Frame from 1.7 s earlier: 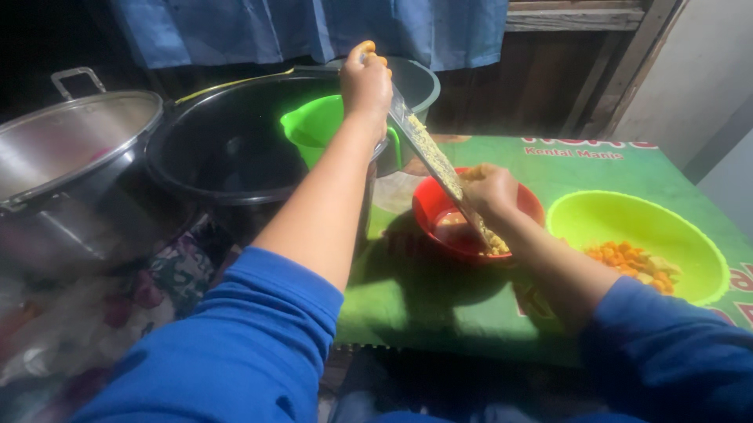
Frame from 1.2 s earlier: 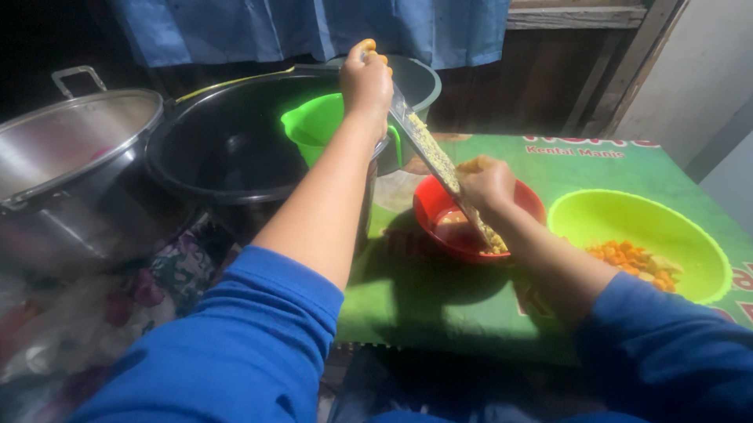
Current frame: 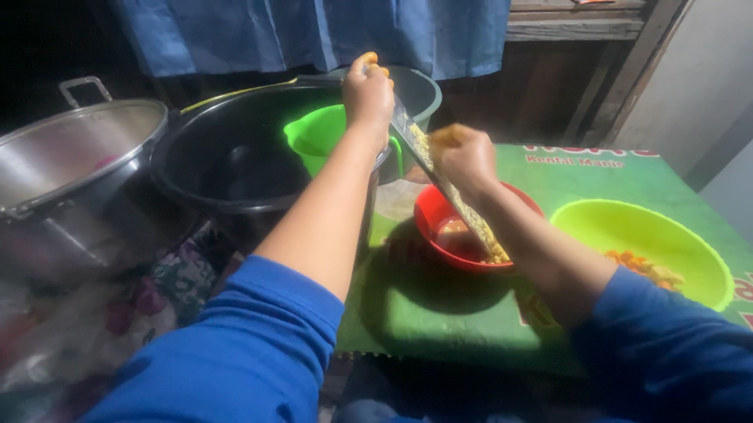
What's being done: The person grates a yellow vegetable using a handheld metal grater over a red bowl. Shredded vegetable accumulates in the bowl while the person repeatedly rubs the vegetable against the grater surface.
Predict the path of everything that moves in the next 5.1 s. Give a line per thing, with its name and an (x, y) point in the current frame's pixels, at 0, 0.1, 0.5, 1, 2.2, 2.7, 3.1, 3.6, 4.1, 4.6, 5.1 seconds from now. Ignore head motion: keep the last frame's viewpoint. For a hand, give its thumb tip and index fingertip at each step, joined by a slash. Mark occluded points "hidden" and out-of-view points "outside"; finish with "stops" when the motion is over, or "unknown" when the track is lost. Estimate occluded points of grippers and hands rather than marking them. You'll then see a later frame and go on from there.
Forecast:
yellow vegetable piece: (434, 145) (430, 141) (442, 154) (447, 159) (426, 137) (430, 142) (456, 175) (455, 170) (460, 186) (450, 164) (450, 163)
right hand: (441, 153)/(434, 142) (443, 150)/(433, 136) (447, 163)/(441, 154) (444, 165)/(444, 157) (443, 153)/(431, 136) (442, 156)/(434, 144) (453, 177)/(452, 170) (451, 176)/(452, 167) (459, 189)/(460, 191) (450, 171)/(453, 164) (450, 173)/(449, 164)

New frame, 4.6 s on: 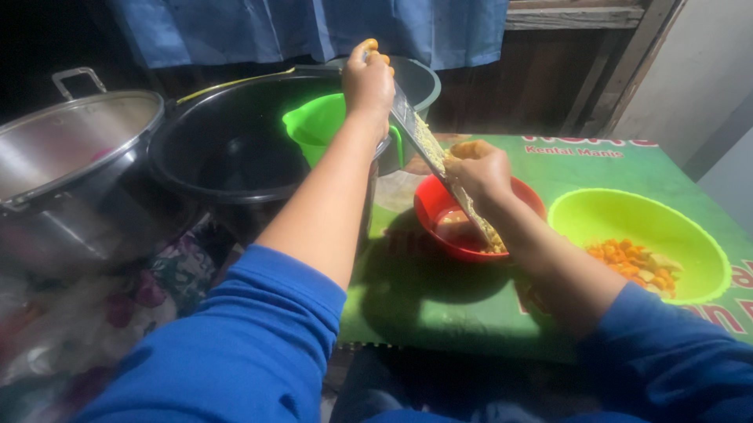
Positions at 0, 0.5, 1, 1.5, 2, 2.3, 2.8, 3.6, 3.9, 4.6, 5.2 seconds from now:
yellow vegetable piece: (451, 155) (450, 154) (449, 151) (454, 158) (455, 164) (455, 160) (451, 156) (469, 182) (444, 145) (447, 147) (463, 173)
right hand: (451, 162)/(453, 154) (450, 164)/(450, 155) (446, 158)/(447, 148) (452, 164)/(453, 157) (445, 163)/(450, 160) (449, 160)/(453, 157) (449, 162)/(449, 156) (468, 188)/(469, 179) (453, 158)/(449, 148) (448, 159)/(451, 153) (462, 175)/(466, 173)

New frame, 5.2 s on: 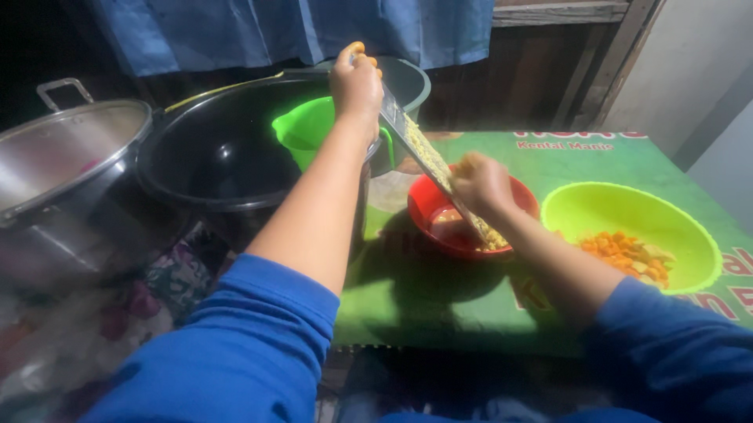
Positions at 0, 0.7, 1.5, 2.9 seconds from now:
yellow vegetable piece: (454, 173) (451, 171) (433, 148) (431, 147)
right hand: (453, 174)/(458, 172) (446, 176)/(451, 171) (435, 164)/(444, 154) (434, 155)/(442, 149)

